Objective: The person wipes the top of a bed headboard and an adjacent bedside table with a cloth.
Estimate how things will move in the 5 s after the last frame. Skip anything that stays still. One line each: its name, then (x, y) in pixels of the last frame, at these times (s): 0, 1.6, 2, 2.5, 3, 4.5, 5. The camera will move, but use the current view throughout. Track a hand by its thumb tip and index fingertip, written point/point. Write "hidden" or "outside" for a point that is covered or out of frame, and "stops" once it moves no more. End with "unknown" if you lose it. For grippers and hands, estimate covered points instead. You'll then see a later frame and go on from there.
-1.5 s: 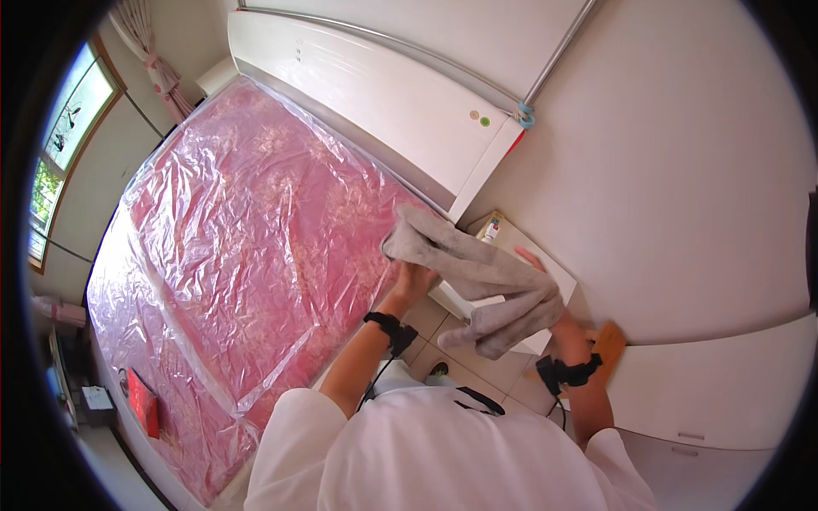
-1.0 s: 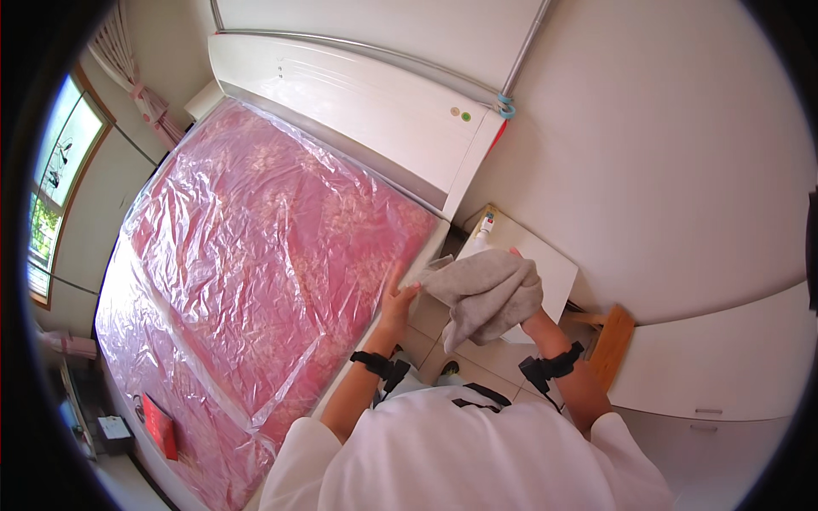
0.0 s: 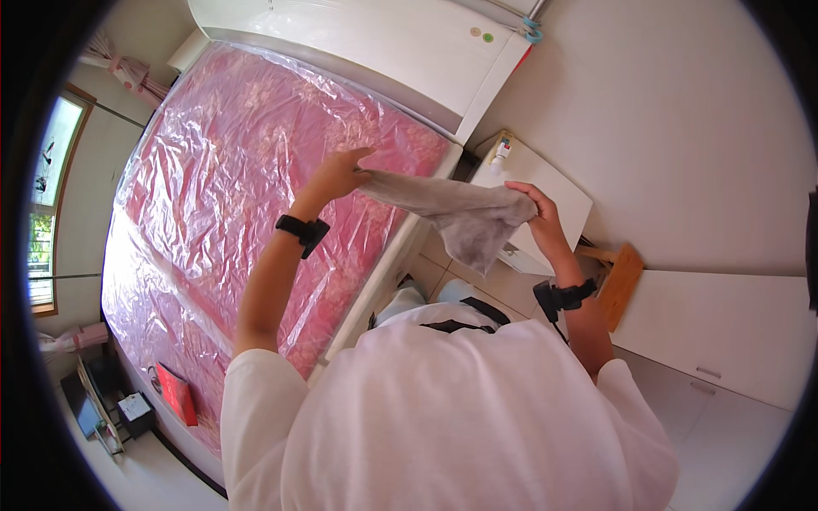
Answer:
gray cleaning cloth: (460, 212) (464, 17) (458, 33) (391, 8) (441, 42) (410, 38) (366, 18)
left hand: (360, 179)/(372, 145) outside (458, 21)/(452, 9) (381, 4)/outside (441, 40)/(428, 20) (396, 32)/(387, 17) (346, 2)/(342, 3)
right hand: (518, 207)/(505, 187) (508, 24)/(529, 12) (472, 44)/(481, 25) (398, 21)/(398, 3) (457, 63)/(456, 43) (421, 63)/(435, 48) (367, 38)/(374, 18)

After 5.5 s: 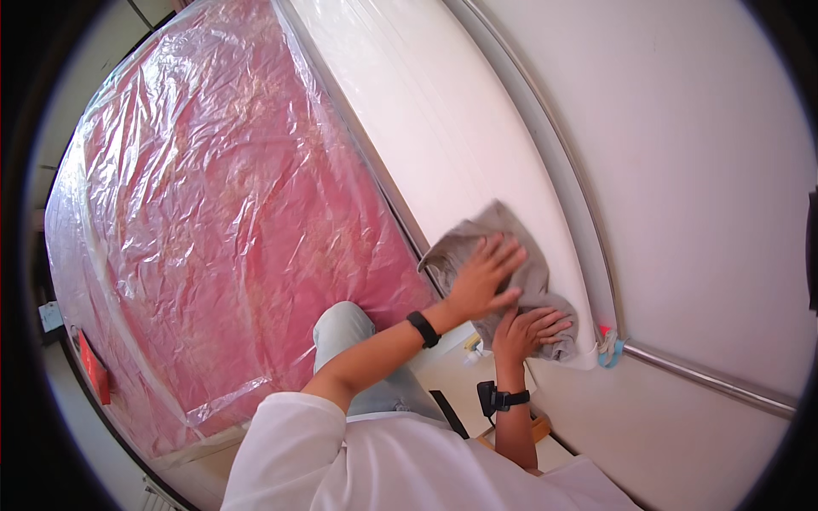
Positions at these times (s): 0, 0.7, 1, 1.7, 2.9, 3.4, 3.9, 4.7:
gray cleaning cloth: (501, 281) (479, 200) (507, 313) (487, 293) (438, 193) (491, 289) (427, 99) (493, 300)
left hand: (517, 289)/(520, 251) (509, 206)/(515, 158) (512, 325)/(515, 294) (503, 306)/(513, 287) (450, 184)/(448, 153) (501, 294)/(514, 260) (421, 49)/(395, 17) (505, 318)/(519, 297)
right hand: (510, 303)/(546, 306) (499, 243)/(538, 218) (511, 336)/(539, 329) (489, 341)/(522, 335) (441, 235)/(486, 221) (485, 310)/(523, 302) (415, 94)/(454, 56) (496, 331)/(528, 318)

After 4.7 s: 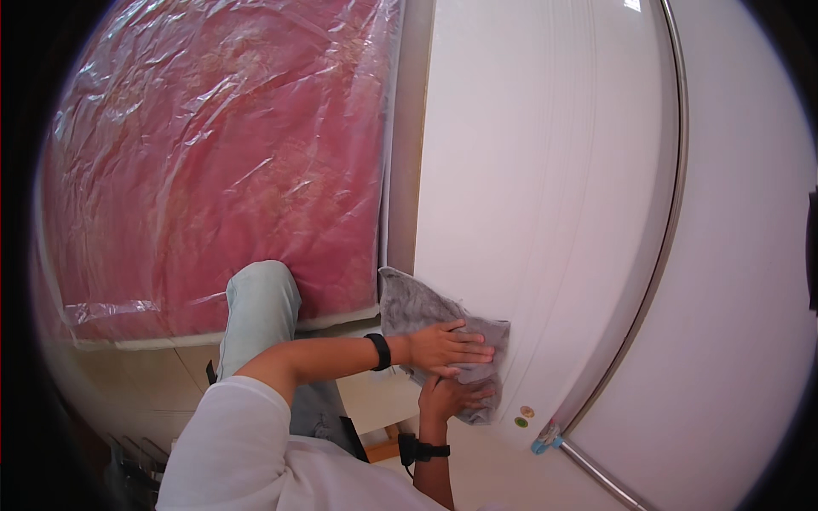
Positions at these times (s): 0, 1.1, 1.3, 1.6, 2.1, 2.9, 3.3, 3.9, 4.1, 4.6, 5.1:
gray cleaning cloth: (450, 342) (415, 309) (437, 263) (475, 176) (553, 109) (449, 346) (447, 305) (493, 129) (582, 119) (464, 312) (515, 347)
left hand: (460, 369)/(489, 359) (430, 309)/(432, 268) (451, 241)/(431, 193) (471, 140)/(436, 109) (560, 53)/(526, 7) (459, 367)/(486, 370) (461, 289)/(444, 236) (534, 97)/(517, 34) (647, 148)/(680, 87) (499, 353)/(525, 334) (511, 374)/(541, 379)
right hand: (437, 371)/(472, 370) (411, 339)/(451, 331) (440, 285)/(482, 266) (485, 176)/(507, 127) (571, 122)/(608, 68) (434, 392)/(472, 392) (448, 347)/(488, 339) (453, 174)/(516, 165) (516, 174)/(598, 190) (438, 364)/(469, 370) (466, 403)/(494, 401)

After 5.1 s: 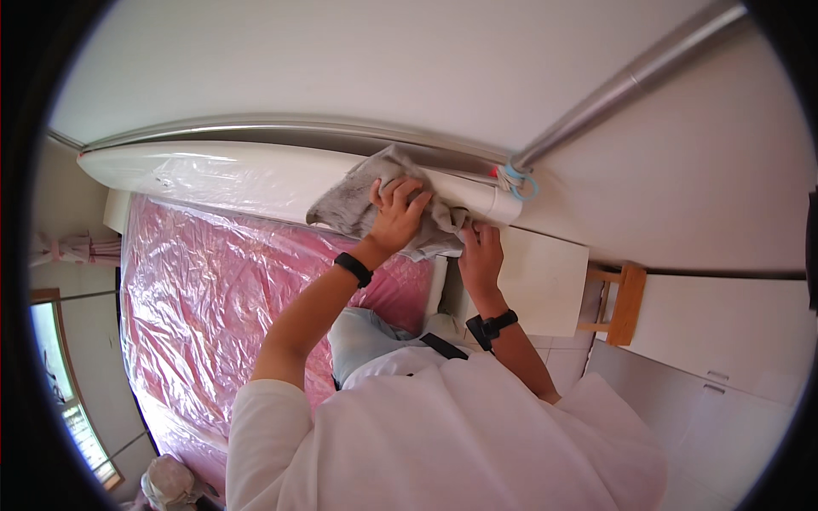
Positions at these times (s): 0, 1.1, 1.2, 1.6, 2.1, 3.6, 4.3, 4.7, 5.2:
gray cleaning cloth: (387, 204) (391, 181) (358, 174) (388, 177) (438, 200) (323, 179) (428, 200) (463, 199) (460, 201)
left hand: (423, 206)/(426, 183) (323, 148)/(316, 133) (283, 140)/(273, 131) (379, 162)/(387, 131) (457, 164)/(463, 142) (324, 144)/(334, 122) (448, 176)/(467, 155) (497, 172)/(490, 138) (502, 160)/(500, 142)
right hand: (468, 243)/(463, 221) (371, 162)/(380, 138) (332, 152)/(338, 131) (410, 159)/(414, 138) (489, 177)/(502, 162) (360, 157)/(375, 147) (497, 197)/(500, 184) (500, 177)/(513, 160) (518, 168)/(527, 158)

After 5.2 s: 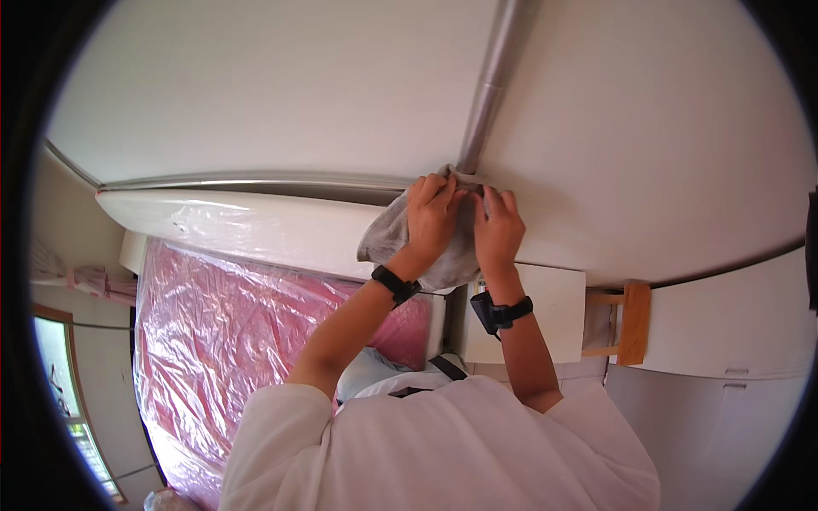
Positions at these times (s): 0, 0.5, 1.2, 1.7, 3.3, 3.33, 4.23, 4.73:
gray cleaning cloth: (428, 233) (437, 233) (564, 8) hidden (472, 427) (473, 427) (433, 406) (415, 380)
left hand: (461, 192)/(456, 177) (466, 187)/(462, 171) outside unknown
right hand: (477, 198)/(485, 187) (483, 196)/(490, 190) outside unknown

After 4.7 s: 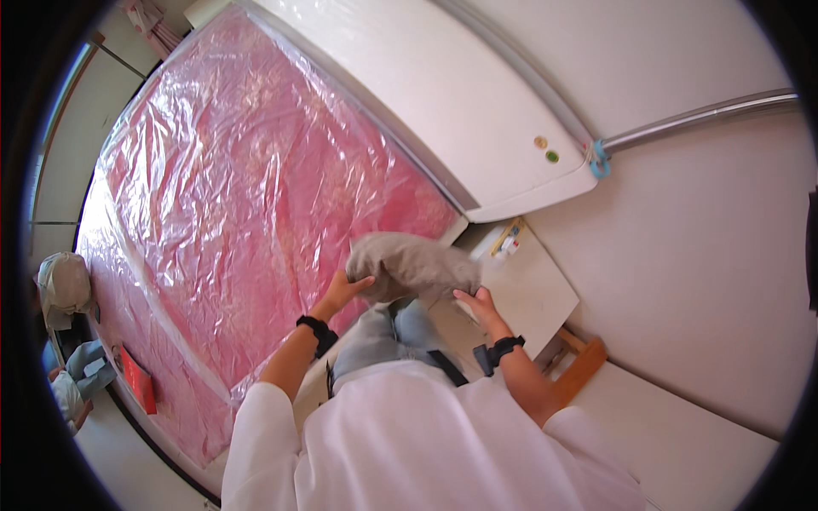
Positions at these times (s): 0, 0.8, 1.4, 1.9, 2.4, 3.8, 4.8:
gray cleaning cloth: (413, 267) (464, 231) (485, 96) (490, 48) (486, 53) (514, 112) (484, 119)
left hand: (371, 281)/(369, 275) (388, 231)/(389, 209) (430, 53)/(418, 45) (469, 10)/outside (478, 35)/(486, 15) (506, 105)/(516, 89) (472, 134)/(467, 106)
right hand: (456, 291)/(457, 281) (520, 259)/(525, 237) (565, 135)/(568, 135) (526, 97)/(542, 79) (524, 78)/(543, 72) (523, 135)/(561, 130) (489, 135)/(503, 102)

